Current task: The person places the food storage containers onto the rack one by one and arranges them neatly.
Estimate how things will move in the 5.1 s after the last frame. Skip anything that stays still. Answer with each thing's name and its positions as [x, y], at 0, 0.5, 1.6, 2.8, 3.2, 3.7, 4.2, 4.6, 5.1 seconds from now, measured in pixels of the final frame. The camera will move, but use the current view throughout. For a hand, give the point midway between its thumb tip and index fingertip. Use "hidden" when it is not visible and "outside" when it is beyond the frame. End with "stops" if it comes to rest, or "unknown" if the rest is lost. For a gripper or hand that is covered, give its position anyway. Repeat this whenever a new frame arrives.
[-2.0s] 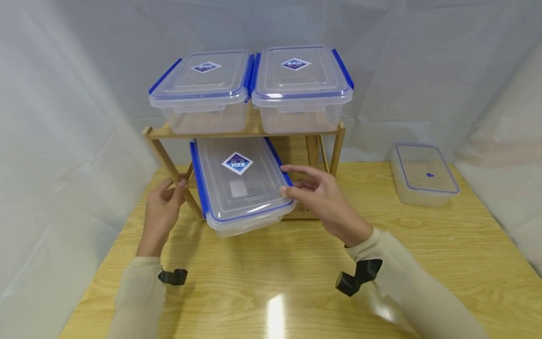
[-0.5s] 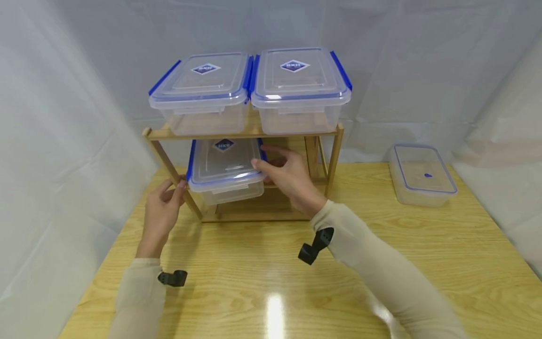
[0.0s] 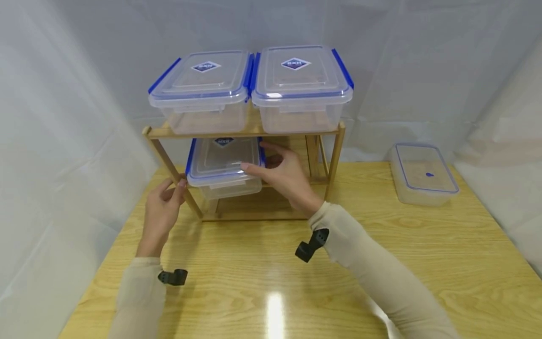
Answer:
right hand: [245, 155] [241, 150] [244, 159] [329, 208] [371, 203] [421, 196] [444, 188] [441, 180] [436, 177]

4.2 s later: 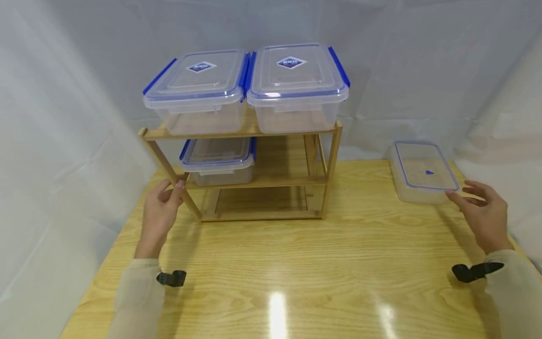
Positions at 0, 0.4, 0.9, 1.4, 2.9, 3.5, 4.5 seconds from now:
clear container with blue rim and vent: [423, 171] [423, 171] [419, 170] [410, 171] [383, 184] [376, 188] [375, 195]
right hand: [444, 186] [440, 178] [436, 175] [425, 175] [400, 188] [392, 192] [391, 199]

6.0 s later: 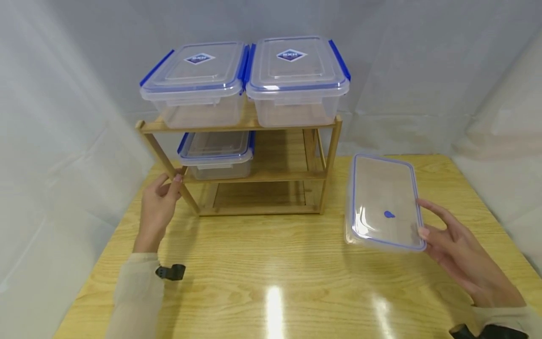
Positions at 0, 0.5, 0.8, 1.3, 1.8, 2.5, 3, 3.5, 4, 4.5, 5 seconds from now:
clear container with blue rim and vent: [384, 203] [382, 216] [377, 224] [349, 233] [310, 223] [295, 184] [293, 174] [291, 168] [293, 163] [291, 159] [288, 154]
right hand: [409, 214] [409, 225] [405, 233] [378, 238] [341, 224] [321, 188] [316, 175] [314, 168] [315, 164] [315, 172] [305, 172]

